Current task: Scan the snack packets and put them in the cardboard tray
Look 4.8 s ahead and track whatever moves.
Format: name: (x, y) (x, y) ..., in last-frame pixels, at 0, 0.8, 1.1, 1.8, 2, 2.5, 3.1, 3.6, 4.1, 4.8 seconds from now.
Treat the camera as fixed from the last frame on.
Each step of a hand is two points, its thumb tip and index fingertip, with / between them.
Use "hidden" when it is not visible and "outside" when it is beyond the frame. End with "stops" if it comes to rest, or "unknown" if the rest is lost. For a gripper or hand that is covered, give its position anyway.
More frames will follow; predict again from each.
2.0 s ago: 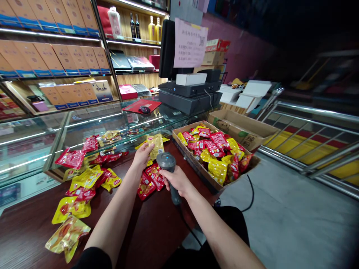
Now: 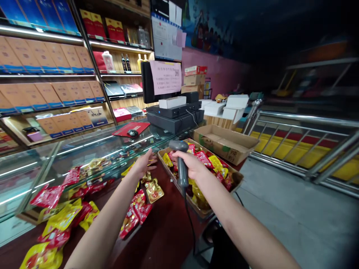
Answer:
gray handheld barcode scanner: (181, 157) (150, 197) (152, 193) (159, 185) (157, 188) (149, 205) (146, 212) (150, 207) (158, 177) (199, 148)
red snack packet: (141, 205) (141, 205) (141, 200) (150, 181) (147, 176) (146, 173) (144, 173) (145, 174) (149, 173) (176, 157)
left hand: (152, 148)/(156, 154) (126, 187)/(133, 189) (139, 189)/(138, 188) (147, 179)/(145, 179) (144, 175)/(142, 175) (143, 173)/(140, 173) (141, 173)/(137, 172) (141, 173)/(137, 173) (143, 170)/(143, 171) (174, 141)/(174, 145)
right hand: (173, 155)/(173, 153) (142, 198)/(143, 195) (146, 192)/(144, 189) (151, 185)/(150, 179) (149, 190)/(149, 184) (138, 209)/(141, 212) (134, 214)/(139, 222) (139, 209)/(141, 206) (150, 176)/(151, 174) (190, 145)/(194, 146)

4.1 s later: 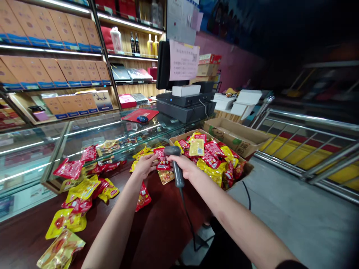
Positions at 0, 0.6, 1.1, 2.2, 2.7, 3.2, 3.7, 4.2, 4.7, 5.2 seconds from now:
gray handheld barcode scanner: (175, 160) (218, 136) (179, 160) (170, 170) (172, 169) (169, 186) (166, 188) (169, 184) (180, 163) (215, 133)
red snack packet: (162, 157) (189, 144) (189, 144) (189, 144) (189, 144) (189, 144) (189, 144) (189, 144) hidden hidden
shiny gold snack packet: (166, 176) (166, 176) (166, 176) (159, 170) (159, 169) (155, 164) (156, 162) (156, 162) (163, 164) (187, 138)
left hand: (159, 153)/(159, 154) (192, 128)/(190, 132) (158, 151)/(159, 154) (160, 164)/(161, 165) (161, 165)/(160, 163) (155, 161)/(153, 160) (156, 160)/(155, 159) (156, 161)/(155, 160) (161, 156)/(162, 159) (189, 125)/(187, 129)
right hand: (167, 158)/(168, 157) (209, 132)/(213, 133) (170, 159)/(173, 159) (163, 171)/(162, 167) (164, 169)/(163, 166) (159, 188)/(159, 188) (156, 191)/(160, 198) (160, 186)/(160, 182) (171, 161)/(171, 158) (207, 131)/(209, 131)

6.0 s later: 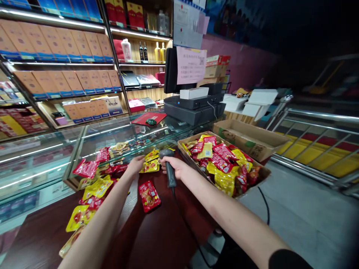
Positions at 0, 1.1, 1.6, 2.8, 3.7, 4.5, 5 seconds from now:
gray handheld barcode scanner: (169, 164) (185, 176) (183, 175) (174, 188) (197, 177) (238, 132) (194, 156)
yellow snack packet: (150, 166) hidden (166, 165) (164, 156) (176, 167) (207, 139) (207, 139)
right hand: (161, 162)/(163, 163) (178, 177)/(177, 174) (175, 175)/(174, 174) (165, 190)/(167, 197) (187, 176)/(187, 171) (228, 129)/(227, 128) (187, 147)/(187, 147)

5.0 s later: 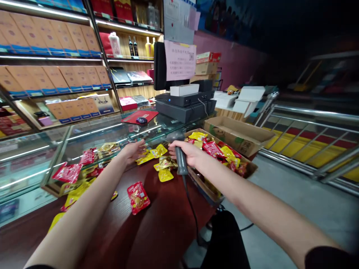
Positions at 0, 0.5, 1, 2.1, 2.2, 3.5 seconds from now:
gray handheld barcode scanner: (179, 155) (154, 158) (151, 167) (163, 170) (164, 170) (158, 189)
yellow snack packet: (145, 158) (140, 154) (142, 163) (146, 161) (149, 156) (152, 156)
left hand: (145, 141)/(146, 144) (139, 157)/(138, 151) (144, 166)/(143, 162) (150, 166)/(146, 154) (150, 160)/(147, 154) (150, 158)/(152, 155)
right hand: (171, 146)/(172, 146) (147, 154)/(150, 154) (143, 167)/(145, 167) (156, 170)/(154, 165) (158, 169)/(155, 165) (149, 192)/(153, 199)

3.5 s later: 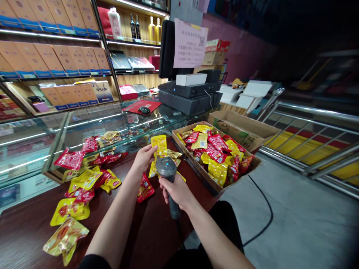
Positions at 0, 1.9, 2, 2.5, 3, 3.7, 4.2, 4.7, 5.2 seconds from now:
gray handheld barcode scanner: (168, 177) (222, 130) (214, 132) (168, 150) (167, 155) (166, 162) (164, 165) (164, 165) (173, 159)
yellow snack packet: (159, 146) (201, 131) stops
yellow snack packet: (162, 147) (162, 147) (162, 147) (158, 149) (158, 144) (157, 136) (156, 137) (158, 138) (160, 140)
left hand: (159, 147)/(159, 144) (186, 123)/(182, 121) (177, 126)/(174, 124) (160, 144)/(157, 146) (163, 147)/(162, 147) (159, 139)/(159, 138) (158, 140)/(158, 138) (159, 140)/(159, 137) (162, 141)/(162, 141)
right hand: (159, 179)/(163, 186) (214, 124)/(215, 124) (205, 127)/(206, 128) (163, 146)/(165, 146) unknown

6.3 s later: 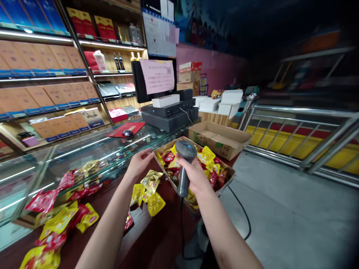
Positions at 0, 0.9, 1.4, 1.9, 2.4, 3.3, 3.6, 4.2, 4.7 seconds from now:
gray handheld barcode scanner: (185, 161) (144, 192) (140, 191) (139, 192) (137, 203) (150, 181) (165, 175) (216, 150) (171, 174)
yellow snack packet: (137, 194) (136, 195) (132, 190) (130, 179) (135, 170) (136, 178) (147, 175) (184, 145) (171, 150)
left hand: (152, 157)/(150, 152) (138, 191)/(134, 182) (135, 192)/(130, 190) (132, 175)/(131, 175) (136, 165)/(134, 167) (136, 172)/(137, 171) (142, 164)/(149, 168) (177, 137)/(181, 143) (134, 159)/(141, 164)
right hand: (177, 160)/(176, 156) (135, 192)/(136, 191) (132, 191)/(134, 191) (130, 195)/(131, 191) (128, 207)/(131, 211) (142, 183)/(143, 179) (158, 175)/(157, 171) (207, 148)/(204, 146) (163, 173)/(161, 170)

